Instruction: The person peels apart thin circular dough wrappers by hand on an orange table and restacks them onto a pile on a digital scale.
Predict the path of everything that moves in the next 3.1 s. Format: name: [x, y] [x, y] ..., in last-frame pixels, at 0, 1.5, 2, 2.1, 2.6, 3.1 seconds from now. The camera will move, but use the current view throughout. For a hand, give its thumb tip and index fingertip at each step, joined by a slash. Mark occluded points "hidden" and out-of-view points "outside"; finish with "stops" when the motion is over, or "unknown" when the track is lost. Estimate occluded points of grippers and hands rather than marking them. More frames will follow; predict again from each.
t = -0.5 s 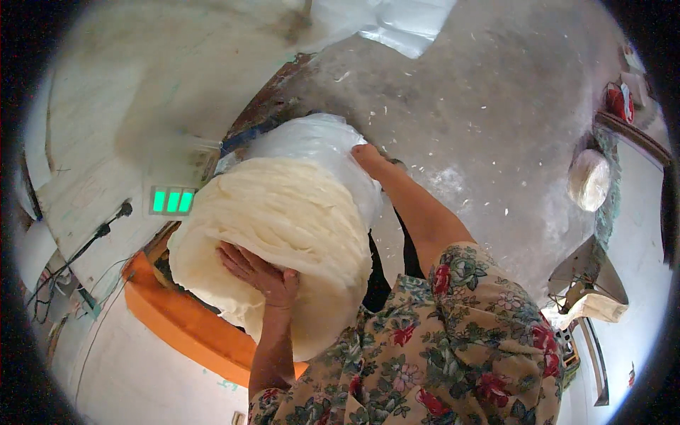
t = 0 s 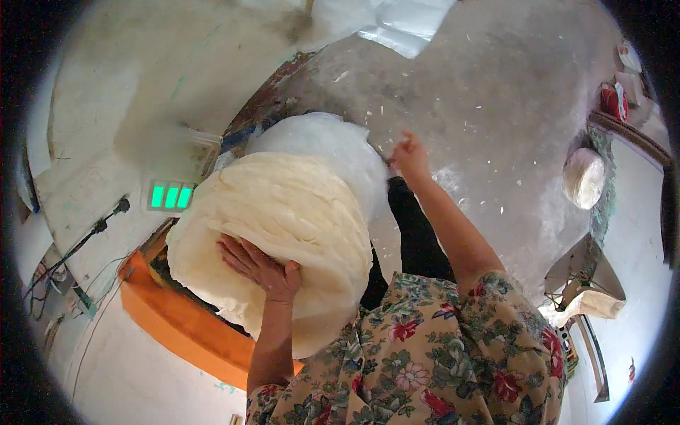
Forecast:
left hand: [293, 262]/[239, 235] [289, 261]/[237, 237] [291, 260]/[238, 235] [291, 259]/[238, 234] [291, 256]/[238, 233] [294, 248]/[239, 227]
right hand: [384, 148]/[386, 144] [371, 167]/[367, 171] [368, 191]/[374, 190] [360, 202]/[364, 206] [371, 204]/[364, 206] [329, 149]/[333, 152]

